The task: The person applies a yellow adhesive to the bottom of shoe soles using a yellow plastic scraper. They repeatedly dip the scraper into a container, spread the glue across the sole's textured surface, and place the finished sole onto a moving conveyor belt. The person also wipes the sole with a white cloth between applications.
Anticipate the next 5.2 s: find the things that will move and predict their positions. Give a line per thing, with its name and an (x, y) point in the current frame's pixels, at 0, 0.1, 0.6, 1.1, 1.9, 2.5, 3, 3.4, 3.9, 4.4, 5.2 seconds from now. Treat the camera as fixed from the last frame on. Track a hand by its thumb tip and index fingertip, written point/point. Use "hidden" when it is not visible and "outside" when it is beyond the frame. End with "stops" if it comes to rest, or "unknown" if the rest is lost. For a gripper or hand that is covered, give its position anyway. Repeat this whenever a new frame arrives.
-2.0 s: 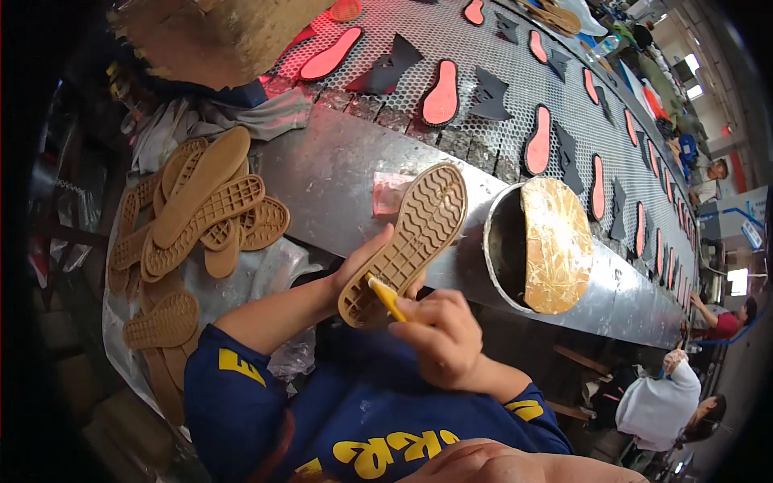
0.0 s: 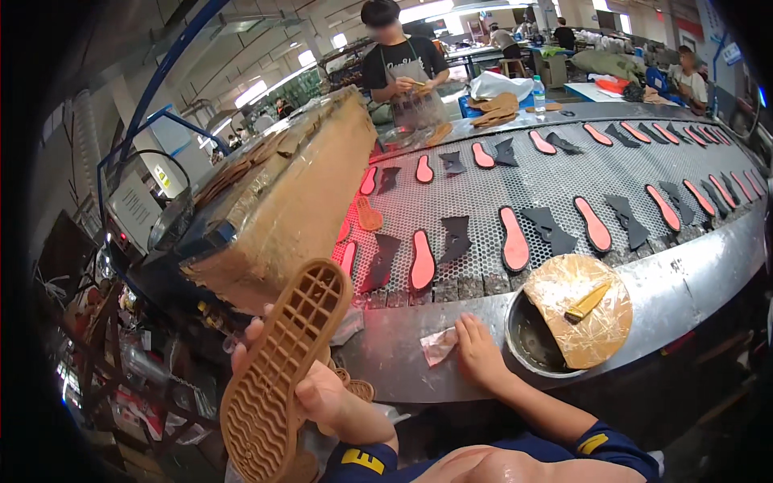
tan rubber shoe sole: (284, 368) (292, 364) (385, 348) (407, 346) (419, 363) (426, 362) (419, 349) (379, 333) (404, 296) (425, 323) (451, 333)
white wiping cloth: (438, 345) (438, 345) (451, 359) (552, 391) (495, 330) (478, 337) (465, 363) (483, 418) (512, 383) (519, 360) (493, 345)
left hand: (296, 386)/(231, 341) (302, 377)/(241, 332) (434, 349)/(375, 295) (466, 344)/(430, 292) (399, 317)/(438, 272) (408, 313)/(406, 267) (390, 301)/(423, 264) (362, 300)/(376, 254) (370, 296)/(426, 285) (390, 314)/(444, 308) (427, 320)/(467, 306)
right hand: (466, 346)/(461, 322) (467, 347)/(464, 329) (460, 365)/(462, 363) (554, 361)/(555, 367) (492, 336)/(487, 318) (483, 350)/(463, 329) (467, 375)/(448, 351) (470, 397)/(449, 389) (521, 357)/(513, 361) (520, 338)/(526, 328) (493, 346)/(489, 330)

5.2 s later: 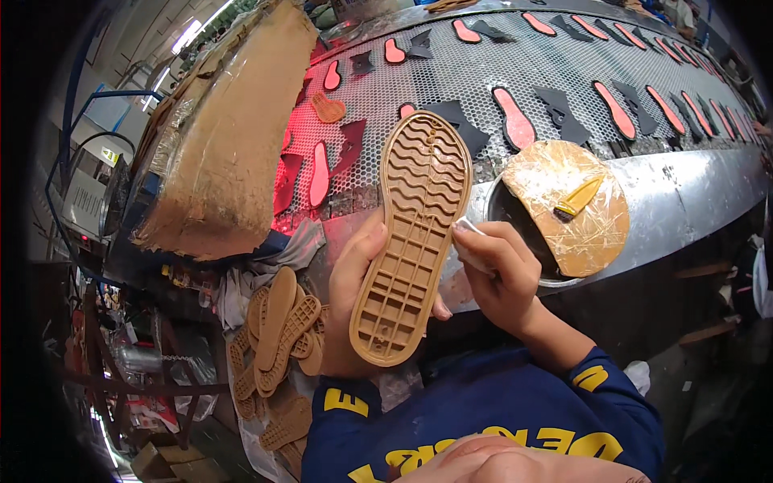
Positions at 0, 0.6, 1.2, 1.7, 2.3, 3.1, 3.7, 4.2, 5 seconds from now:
tan rubber shoe sole: (413, 238) (417, 223) (444, 166) (391, 175) (328, 108) (343, 102) stops
tan rubber shoe sole: (277, 316) (277, 316) (277, 316) (277, 316) (277, 316) (277, 316) (255, 320) (263, 307) (446, 241)
white wiping cloth: (469, 248) (421, 293) (426, 334) (451, 251) (477, 225) stops
left hand: (374, 226)/(428, 200) (352, 218)/(385, 181) (357, 209)/(357, 165) (327, 201)/(342, 179) (328, 97)/(341, 92) (265, 331)/(242, 317) (262, 357)/(251, 349) (264, 335)/(245, 320) (415, 266)/(461, 256)
right hand: (468, 251)/(460, 231) (438, 292)/(422, 274) (459, 301)/(461, 260) (458, 278)/(439, 258) (440, 299)/(431, 280) (449, 294)/(445, 281) (446, 298)/(439, 284) (449, 306)/(439, 291) (596, 219)/(596, 189)

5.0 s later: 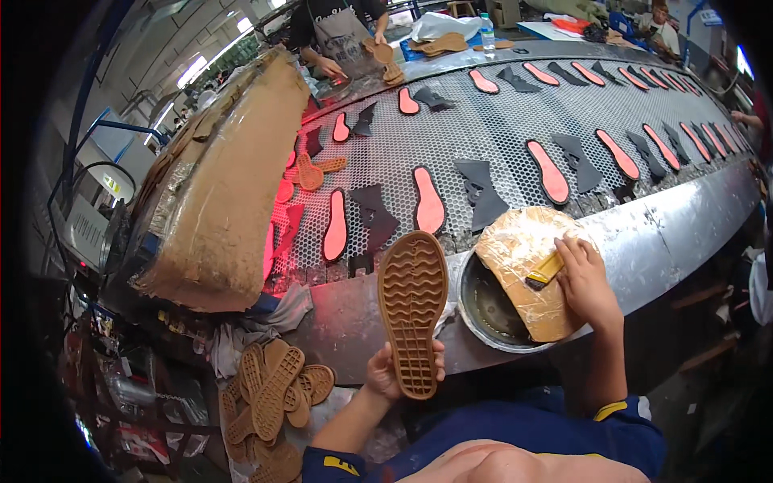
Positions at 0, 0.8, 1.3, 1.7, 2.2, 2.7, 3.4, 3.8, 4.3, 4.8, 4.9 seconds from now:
tan rubber shoe sole: (413, 314) (416, 321) (415, 322) (428, 324) (436, 327) (444, 329) (432, 321) (441, 323) (452, 328) (455, 332) (458, 334)
yellow plastic glue scraper brush: (546, 269) (535, 288) (514, 316) (520, 301) (440, 293) (428, 298) (416, 363) (413, 378) (426, 376) (431, 369) (432, 368)
left hand: (382, 341)/(426, 329) (399, 361)/(437, 327) (392, 359)/(432, 326) (398, 352)/(442, 327) (406, 365)/(449, 334) (411, 368)/(450, 331) (388, 332)/(439, 313) (393, 324)/(441, 310) (400, 326)/(449, 315) (407, 327)/(452, 321) (408, 328)/(453, 324)
right hand: (563, 276)/(560, 246) (556, 299)/(562, 295) (517, 317)/(515, 310) (553, 294)/(539, 289) (457, 341)/(461, 305) (444, 337)/(450, 309) (437, 399)/(441, 368) (439, 415)/(440, 381) (463, 380)/(459, 376) (466, 340)/(464, 346) (466, 340)/(462, 344)

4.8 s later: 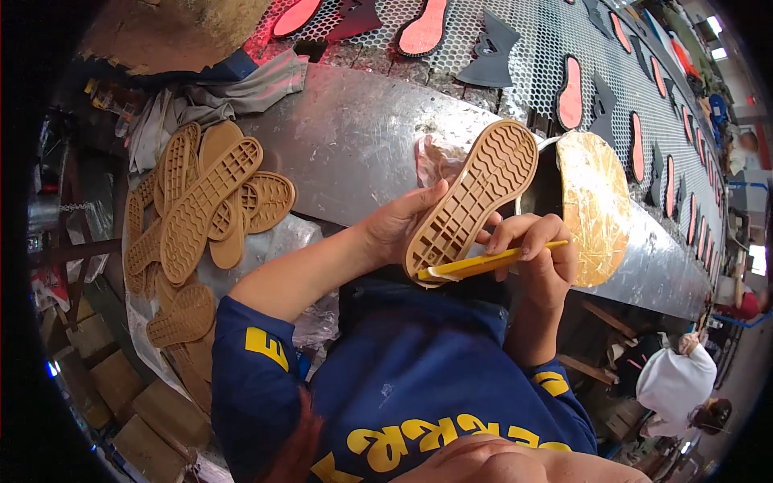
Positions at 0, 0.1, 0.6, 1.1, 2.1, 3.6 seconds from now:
tan rubber shoe sole: (472, 203) (474, 207) (461, 186) (453, 212) (466, 221) (433, 242)
yellow plastic glue scraper brush: (483, 263) (485, 262) (586, 215) (537, 213) (536, 218) (573, 262)
left hand: (443, 176)/(489, 194) (442, 177)/(486, 198) (435, 207)/(484, 180) (449, 249)/(474, 202) (454, 251)/(480, 212) (470, 262)/(494, 195)
right hand: (544, 251)/(526, 251) (543, 251)/(525, 247) (622, 238)/(613, 225) (540, 217)/(542, 211) (531, 224)/(537, 209) (563, 315)/(572, 265)

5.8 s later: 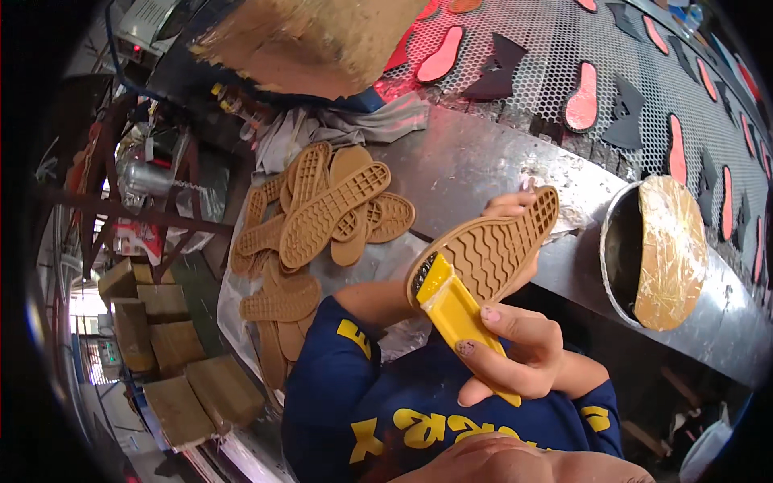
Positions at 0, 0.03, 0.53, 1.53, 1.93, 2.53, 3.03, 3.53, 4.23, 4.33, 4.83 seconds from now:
tan rubber shoe sole: (486, 251) (483, 254) (483, 263) (474, 241) (528, 224) (524, 229) (515, 217) (503, 214) (499, 204) (496, 205) (508, 204)
yellow plastic glue scraper brush: (461, 320) (462, 323) (473, 330) (514, 301) (619, 245) (604, 197) (490, 286) (519, 255) (692, 269) stops
white wiping cloth: (563, 215) (563, 215) (563, 215) (563, 215) (563, 215) (563, 215) (563, 215) (563, 215) (563, 215) (563, 215) (541, 224)
left hand: (533, 253)/(527, 204) (532, 255)/(527, 207) (534, 273)/(539, 236) (516, 255)/(530, 222) (490, 217)/(546, 240) (480, 204)/(541, 234) (476, 178)/(535, 214) (476, 178)/(534, 210) (469, 191)/(533, 211) (469, 196)/(533, 211) (483, 178)/(541, 208)
right hand: (448, 394)/(466, 346) (449, 396)/(466, 349) (482, 389)/(492, 352) (536, 325)/(535, 322) (628, 279)/(633, 256) (593, 233)/(600, 221) (505, 309)/(502, 301) (536, 272)/(533, 258) (615, 263)/(628, 242) (564, 251)/(570, 226) (542, 244)/(549, 233)

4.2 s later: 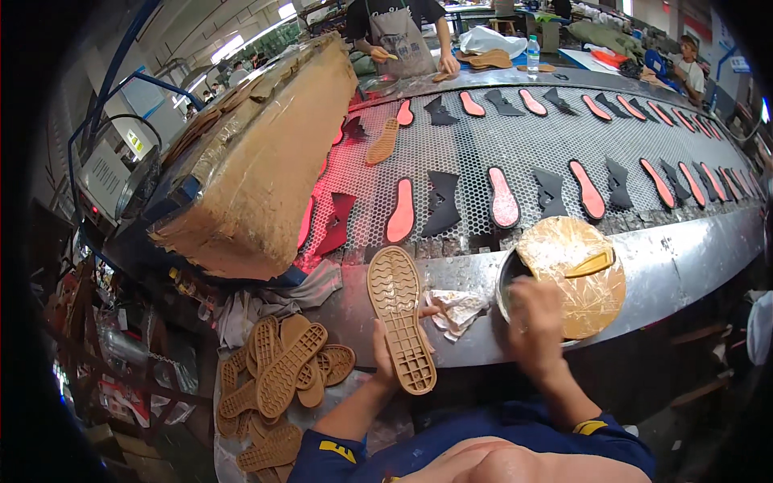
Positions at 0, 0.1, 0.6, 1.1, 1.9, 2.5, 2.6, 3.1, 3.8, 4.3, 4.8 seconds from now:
tan rubber shoe sole: (400, 319) (396, 320) (409, 316) (411, 310) (408, 307) (413, 311) (412, 313) (406, 320) (392, 302) (389, 251) (401, 151)
white wiping cloth: (457, 312) (457, 312) (454, 320) (476, 379) (460, 359) (456, 364) (457, 365) (456, 369) (464, 346) (454, 350) (461, 348)
left hand: (371, 317)/(432, 312) (370, 320)/(431, 312) (382, 305)/(437, 307) (386, 296)/(428, 291) (387, 295)/(425, 289) (396, 302)/(424, 290) (395, 304)/(423, 291) (387, 310)/(416, 295) (374, 303)/(397, 284) (367, 235)/(397, 227) (457, 275)/(445, 251)
right hand: (515, 312)/(514, 291) (471, 328)/(464, 308) (462, 334)/(463, 322) (455, 365)/(458, 368) (450, 345)/(449, 332) (443, 345)/(442, 336) (444, 347)/(441, 336) (448, 353)/(443, 342) (467, 333)/(464, 326) (459, 334)/(457, 327) (464, 332)/(463, 320)

